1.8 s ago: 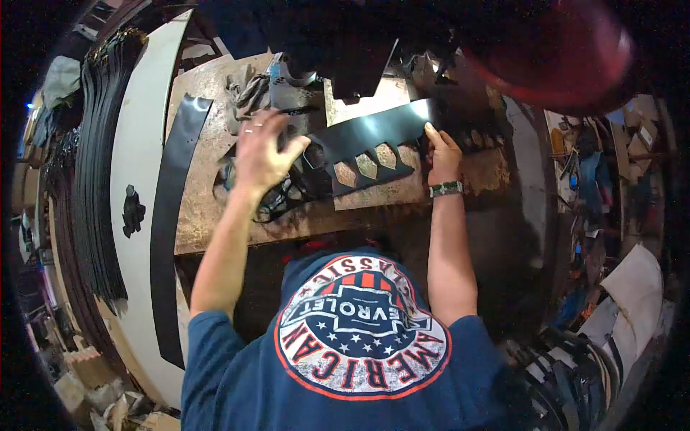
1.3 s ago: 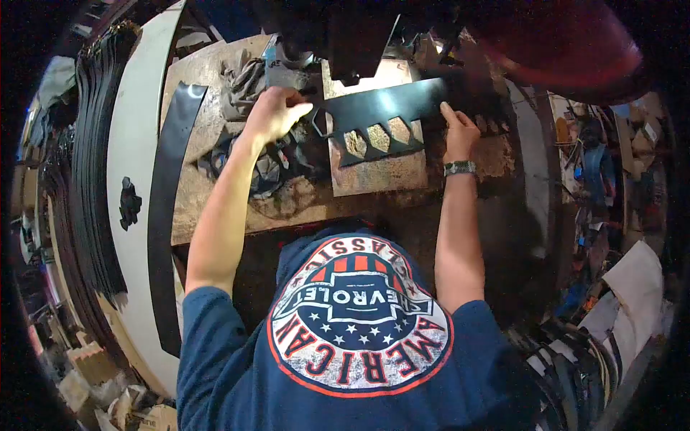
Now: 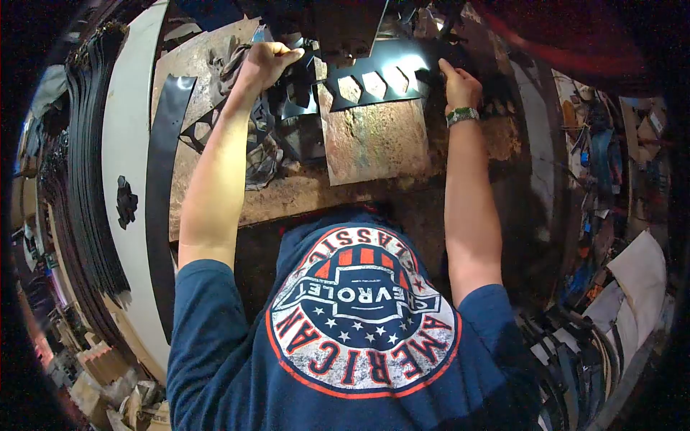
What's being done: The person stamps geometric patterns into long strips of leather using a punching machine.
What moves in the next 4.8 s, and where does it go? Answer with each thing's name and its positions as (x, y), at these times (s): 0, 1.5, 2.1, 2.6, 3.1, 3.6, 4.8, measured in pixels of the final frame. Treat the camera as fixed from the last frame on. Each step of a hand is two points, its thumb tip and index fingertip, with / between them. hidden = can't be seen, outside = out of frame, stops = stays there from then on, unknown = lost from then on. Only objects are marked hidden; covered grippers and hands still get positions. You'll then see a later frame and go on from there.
black leather strip with punched holes: (350, 78) (336, 80) (333, 80) (334, 81) (335, 82) (360, 136) (363, 160)
left hand: (302, 53)/(288, 57) (298, 53)/(289, 57) (298, 50)/(288, 55) (298, 53)/(289, 57) (297, 57)/(288, 59) (310, 100)/(288, 81) (113, 188)/(112, 193)
right hand: (441, 60)/(446, 69) (481, 60)/(465, 48) (465, 43)/(452, 47) (471, 50)/(447, 63) (451, 75)/(433, 98) (440, 106)/(466, 112) (466, 109)/(459, 107)

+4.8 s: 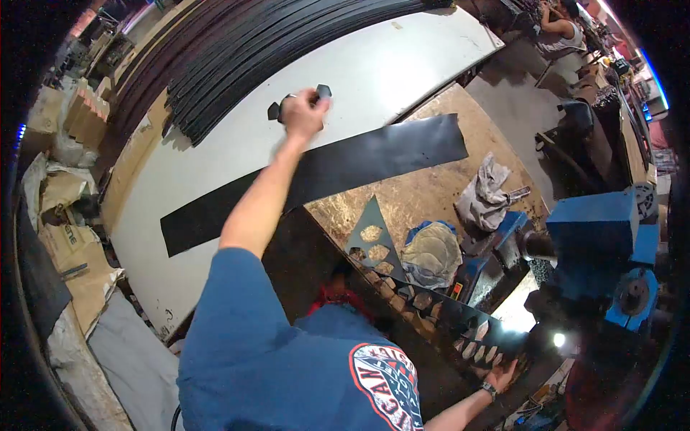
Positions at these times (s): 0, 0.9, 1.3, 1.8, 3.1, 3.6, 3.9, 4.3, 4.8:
black leather strip with punched holes: (444, 315) (492, 306) (496, 313) (514, 301) (506, 297) (508, 298) (509, 302) (503, 312) (484, 320)
left hand: (331, 101)/(319, 96) (493, 296)/(490, 272) (496, 296)/(496, 279) (528, 268)/(520, 260) (519, 266)/(516, 256) (521, 268)/(517, 259) (522, 271)/(518, 263) (504, 293)/(498, 285) (512, 318)/(516, 301)
right hand: (516, 359)/(514, 353) (520, 354)/(520, 351) (522, 348)/(520, 346) (540, 337)/(538, 337) (540, 372)/(539, 363) (557, 363)/(557, 354) (558, 354)/(548, 347) (540, 349)/(539, 348) (506, 349)/(513, 353)

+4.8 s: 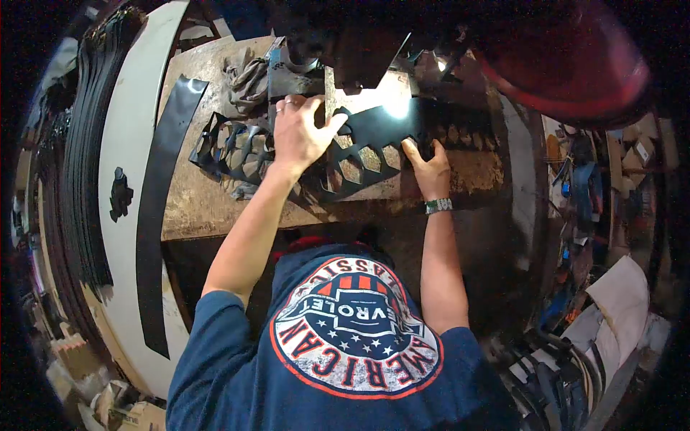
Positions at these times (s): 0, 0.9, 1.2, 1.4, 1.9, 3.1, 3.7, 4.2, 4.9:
black leather strip with punched holes: (350, 149) (340, 151) (374, 149) (384, 150) (349, 148) (347, 102) stops
small black leather cutout: hidden (134, 176) (105, 193) (96, 197) hidden hidden hidden hidden hidden
left hand: (341, 117)/(321, 103) (154, 157)/(155, 158) (110, 193)/(107, 198) (144, 161)/(138, 160) (306, 153)/(287, 141) (295, 86)/(284, 84) (294, 91)/(283, 89) stops
right hand: (406, 144)/(434, 139) (439, 128)/(427, 130) (451, 135)/(452, 131) (455, 135)/(450, 135) (464, 131)/(448, 133) (431, 102)/(431, 108) (431, 100)/(431, 106) (436, 110)/(433, 115) (454, 71)/(437, 78)

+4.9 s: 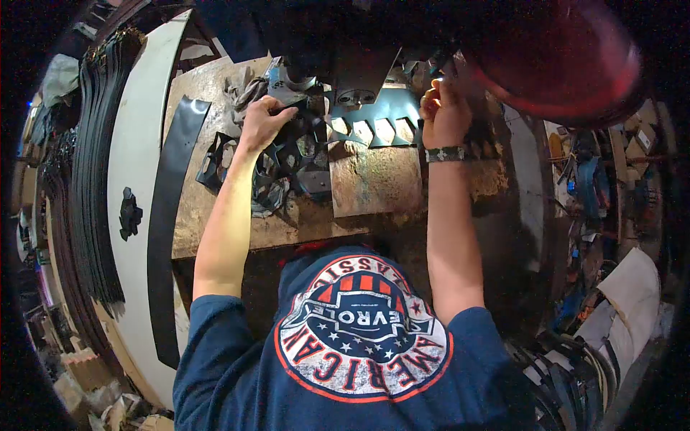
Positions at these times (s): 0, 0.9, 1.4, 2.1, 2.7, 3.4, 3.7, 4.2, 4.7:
black leather strip with punched holes: (345, 121) (351, 179) (343, 172) (397, 169) (350, 177) (343, 146) (344, 134) (349, 121) (343, 123)
small black leather cutout: hidden hidden (327, 95) (119, 208) hidden hidden hidden hidden hidden
left hand: (294, 111)/(280, 112) (311, 151)/(283, 125) (342, 110)/(334, 97) (123, 204)/(121, 206) (329, 183)/(303, 163) (314, 134)/(298, 135) (311, 109)/(301, 110) (303, 93)/(298, 86) (302, 92)/(297, 85)
right hand: (449, 80)/(433, 89) (395, 150)/(429, 132) (411, 149)/(415, 155) (455, 152)/(451, 153) (452, 147)/(449, 140) (448, 136)/(438, 137) (452, 130)/(438, 129) (448, 114)/(437, 113) (447, 121)/(437, 120)

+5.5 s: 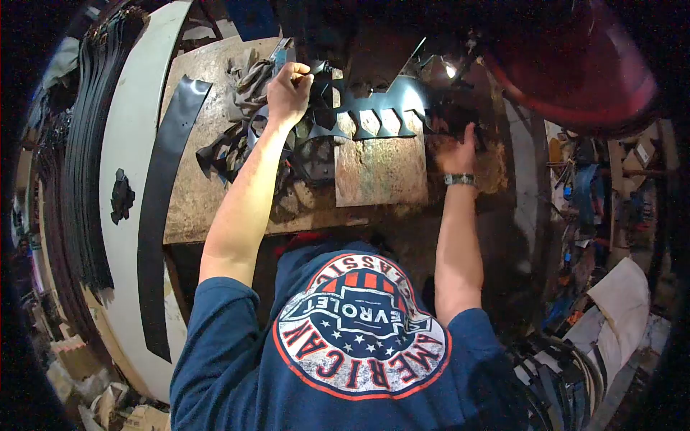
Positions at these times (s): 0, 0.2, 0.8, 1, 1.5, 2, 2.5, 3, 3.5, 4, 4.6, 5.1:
black leather strip with punched holes: (354, 110) (352, 109) (353, 107) (351, 107) (346, 132) (351, 166) (351, 169) (378, 179) (355, 165) (352, 115) (350, 111) (346, 110)
small black leather cutout: hidden hidden hidden hidden hidden hidden (173, 145) (99, 196) hidden hidden hidden hidden
left hand: (311, 76)/(305, 71) (310, 75)/(305, 69) (311, 74)/(307, 71) (308, 76)/(306, 72) (305, 114)/(302, 109) (355, 103)/(344, 76) (196, 133)/(192, 135) (144, 162)/(135, 164) (337, 165)/(322, 155) (316, 93)/(306, 91) (307, 78)/(297, 81) (306, 77)/(294, 81)
right hand: (469, 122)/(446, 120) (466, 145)/(452, 151) (469, 94)/(455, 86) (464, 86)/(448, 93) (443, 113)/(448, 117) (430, 133)/(438, 148) (445, 143)/(431, 147) (462, 144)/(454, 143) (459, 134)/(450, 131) (460, 126)/(452, 121) (449, 120)/(440, 117) (446, 119)/(437, 116)

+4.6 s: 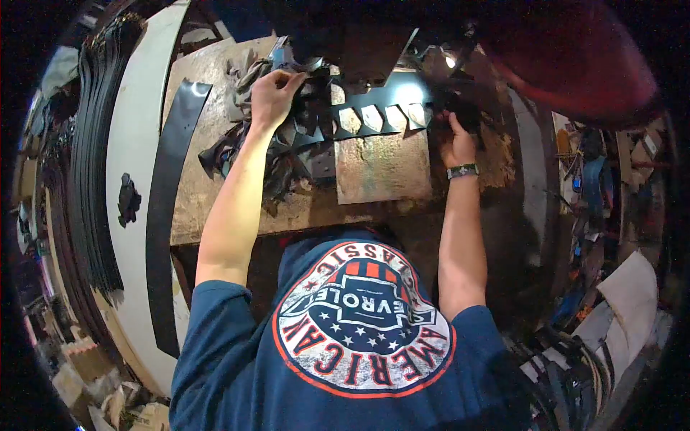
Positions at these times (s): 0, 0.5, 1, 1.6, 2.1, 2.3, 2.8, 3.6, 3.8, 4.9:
black leather strip with punched holes: (350, 108) (346, 107) (345, 106) (342, 107) (348, 150) (356, 155) (359, 152) (372, 158) (345, 153) (350, 106)
small black leather cutout: hidden hidden hidden hidden hidden hidden (268, 94) (107, 207) hidden hidden
left hand: (304, 76)/(294, 79) (303, 75)/(292, 79) (303, 74)/(291, 79) (303, 76)/(293, 80) (303, 150)/(287, 144) (350, 108)/(326, 77) (296, 94)/(288, 88) (292, 163)/(264, 133) (317, 153)/(296, 143) (306, 83)/(302, 80)
right hand: (453, 113)/(444, 110) (449, 112)/(440, 109) (473, 116)/(458, 116) (467, 81)/(449, 88) (445, 125)/(459, 135) (432, 125)/(439, 136) (451, 120)/(440, 122) (462, 126)/(454, 118) (473, 121)/(461, 118) (461, 111)/(450, 107)

